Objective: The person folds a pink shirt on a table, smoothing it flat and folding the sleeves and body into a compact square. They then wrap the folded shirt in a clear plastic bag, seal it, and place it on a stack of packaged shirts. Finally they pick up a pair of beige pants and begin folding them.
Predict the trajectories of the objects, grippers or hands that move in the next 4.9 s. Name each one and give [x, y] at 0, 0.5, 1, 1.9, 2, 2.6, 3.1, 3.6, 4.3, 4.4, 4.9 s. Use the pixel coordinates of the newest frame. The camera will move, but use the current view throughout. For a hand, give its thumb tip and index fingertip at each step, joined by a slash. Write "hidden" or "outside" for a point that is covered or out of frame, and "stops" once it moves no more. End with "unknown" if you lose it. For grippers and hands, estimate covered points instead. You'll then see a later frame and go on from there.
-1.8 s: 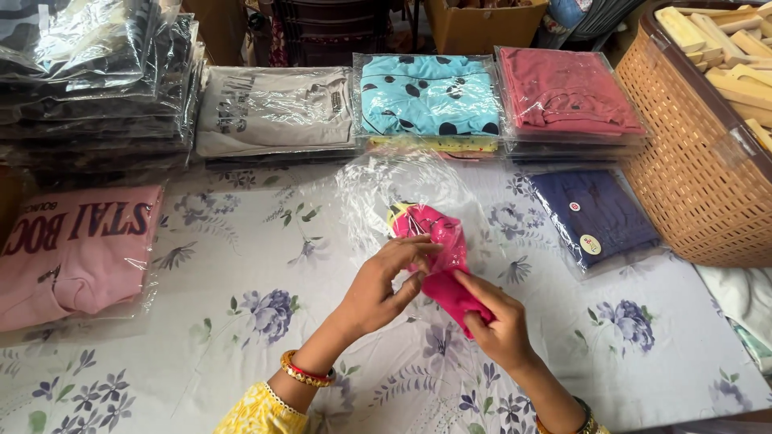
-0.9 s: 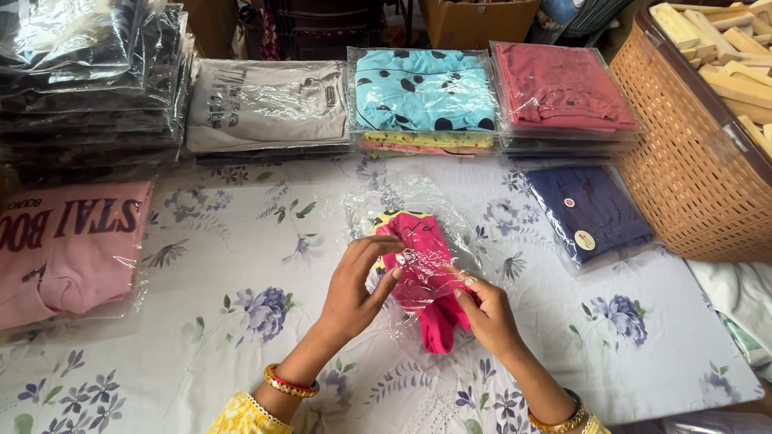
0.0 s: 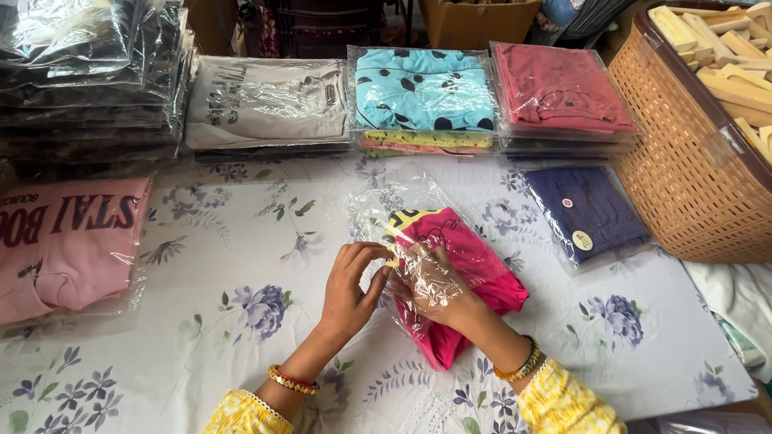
bright pink shirt with yellow band: [456, 280] [453, 277] [440, 287] [437, 287] [437, 287] [436, 284] [429, 276] [418, 271] [402, 252] [403, 253] [391, 245]
clear plastic bag: [422, 256] [417, 249] [412, 263] [409, 260] [409, 260] [408, 261] [402, 257] [392, 252] [402, 256] [403, 257] [394, 250]
left hand: [388, 269]/[388, 255] [383, 261]/[377, 242] [363, 252]/[356, 233] [365, 253]/[357, 235] [365, 253]/[357, 235] [359, 253]/[355, 234] [337, 240]/[334, 225] [436, 395]/[448, 346] [416, 355]/[428, 341] [419, 358]/[426, 345] [410, 352]/[438, 322]
right hand: [396, 285]/[394, 265] [412, 286]/[397, 242] [413, 256]/[417, 223] [427, 251]/[412, 232] [427, 253]/[411, 229] [403, 259]/[402, 227] [364, 298]/[343, 268] [405, 327]/[385, 283] [388, 289]/[363, 260] [381, 301]/[357, 266] [370, 294]/[353, 260]

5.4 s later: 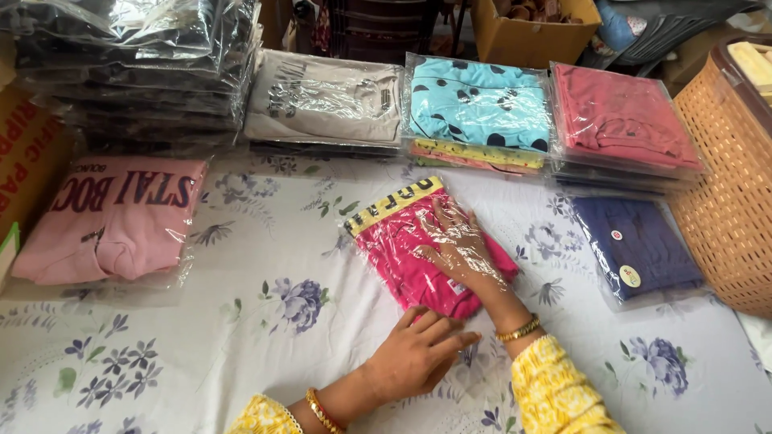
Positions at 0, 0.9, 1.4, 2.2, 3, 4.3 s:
bright pink shirt with yellow band: [431, 247] [439, 250] [450, 251] [435, 256] [436, 250] [432, 260]
clear plastic bag: [433, 253] [443, 259] [455, 261] [437, 265] [436, 250] [432, 260]
left hand: [450, 361]/[476, 339] [450, 372]/[466, 316] [420, 353]/[444, 335] [388, 331]/[384, 282] [366, 312]/[375, 291] [369, 301]/[359, 274]
right hand: [416, 254]/[418, 216] [501, 316]/[506, 267] [591, 306]/[565, 285] [511, 322]/[508, 278] [512, 320]/[512, 296] [509, 320]/[502, 307]

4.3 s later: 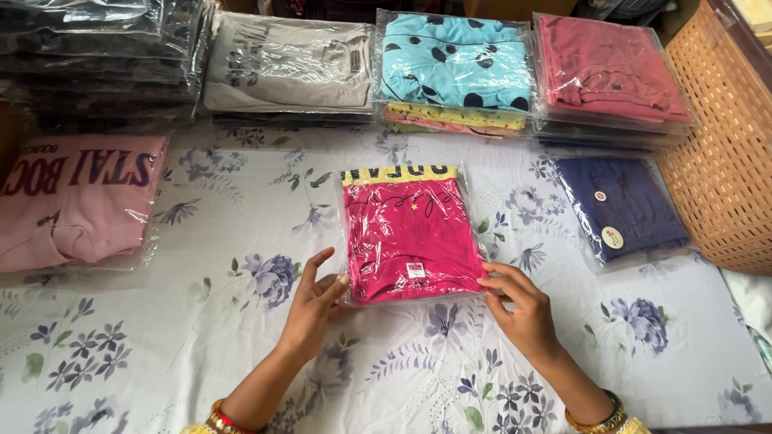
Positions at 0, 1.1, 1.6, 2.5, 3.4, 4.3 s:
bright pink shirt with yellow band: [409, 234] [407, 240] [433, 243] [609, 69] [606, 66] [626, 66]
clear plastic bag: [409, 234] [407, 240] [433, 243] [609, 69] [606, 66] [626, 66]
left hand: [345, 278]/[336, 251] [353, 274]/[332, 233] [373, 260]/[360, 215] [561, 84]/[548, 57] [601, 74]/[593, 46] [602, 154]/[614, 109]
right hand: [489, 292]/[481, 279] [481, 265]/[483, 236] [489, 253]/[491, 205] [665, 87]/[675, 64] [599, 84]/[609, 56] [569, 47]/[583, 25]

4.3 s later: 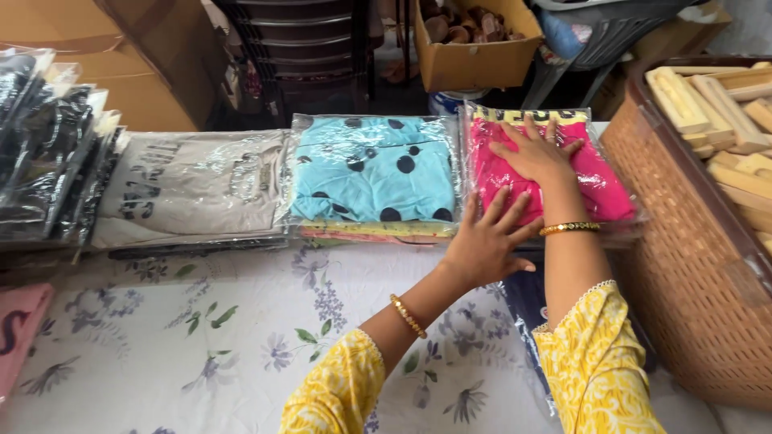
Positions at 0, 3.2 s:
bright pink shirt with yellow band: [545, 169] [472, 232]
clear plastic bag: [545, 169] [472, 232]
right hand: [488, 143]/[503, 115] outside/[258, 410]

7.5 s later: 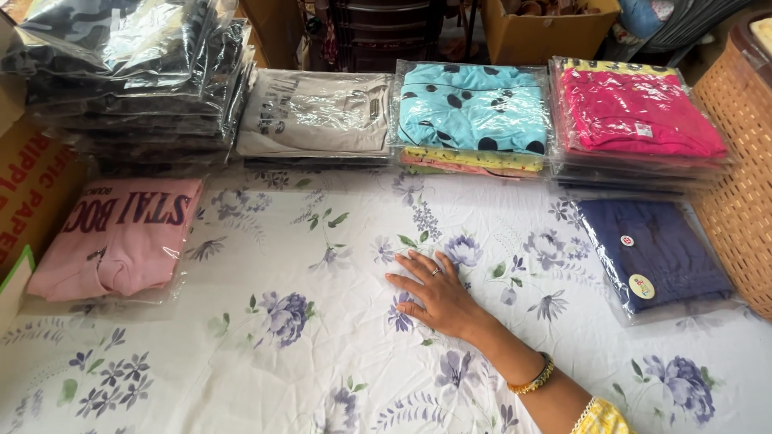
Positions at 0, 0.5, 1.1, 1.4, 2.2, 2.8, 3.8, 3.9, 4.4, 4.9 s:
beige pants: hidden hidden [350, 97] [456, 232] [372, 249] [371, 250] [393, 268] [393, 270] [392, 273] [386, 269]
right hand: [397, 310]/[389, 278] [392, 308]/[384, 276] [445, 272]/[468, 198] [516, 218]/[518, 186] [519, 210]/[528, 197] [504, 207]/[515, 182] [557, 275]/[568, 242] [559, 279]/[563, 253] [556, 299]/[546, 289] [572, 294]/[557, 278]

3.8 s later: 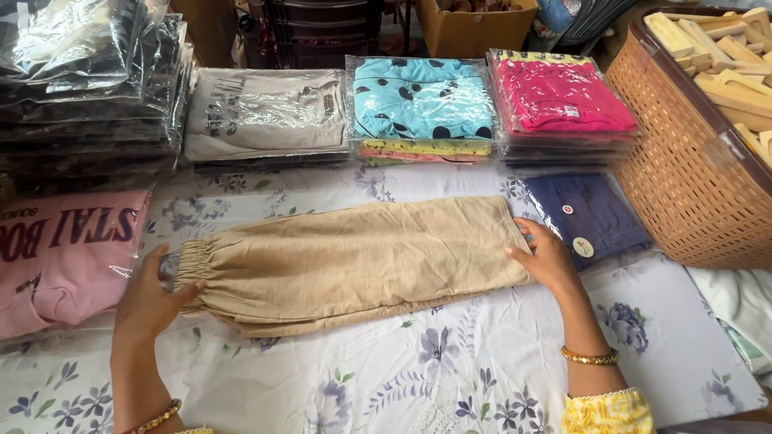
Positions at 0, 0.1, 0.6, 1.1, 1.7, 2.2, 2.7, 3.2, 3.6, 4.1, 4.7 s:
beige pants: [356, 263] [357, 264] [357, 267] [350, 264] [349, 243] [363, 296] [346, 286] [351, 282] [352, 283] [350, 281] [342, 294]
left hand: [202, 288]/[166, 247] [197, 291]/[175, 251] [194, 305]/[198, 297] [217, 338]/[220, 298] [194, 276]/[193, 263] [154, 270]/[157, 240] [270, 261]/[274, 243] [280, 264]/[279, 243] [339, 318]/[346, 299] [367, 348]/[368, 333] [293, 276]/[302, 269]
right hand: [508, 252]/[515, 221] [510, 255]/[511, 231] [509, 273]/[500, 266] [523, 267]/[508, 254] [511, 260]/[507, 254] [562, 217]/[568, 197] [493, 269]/[500, 238] [510, 248]/[519, 207] [510, 246]/[509, 223] [489, 225]/[488, 213] [460, 235]/[457, 213]

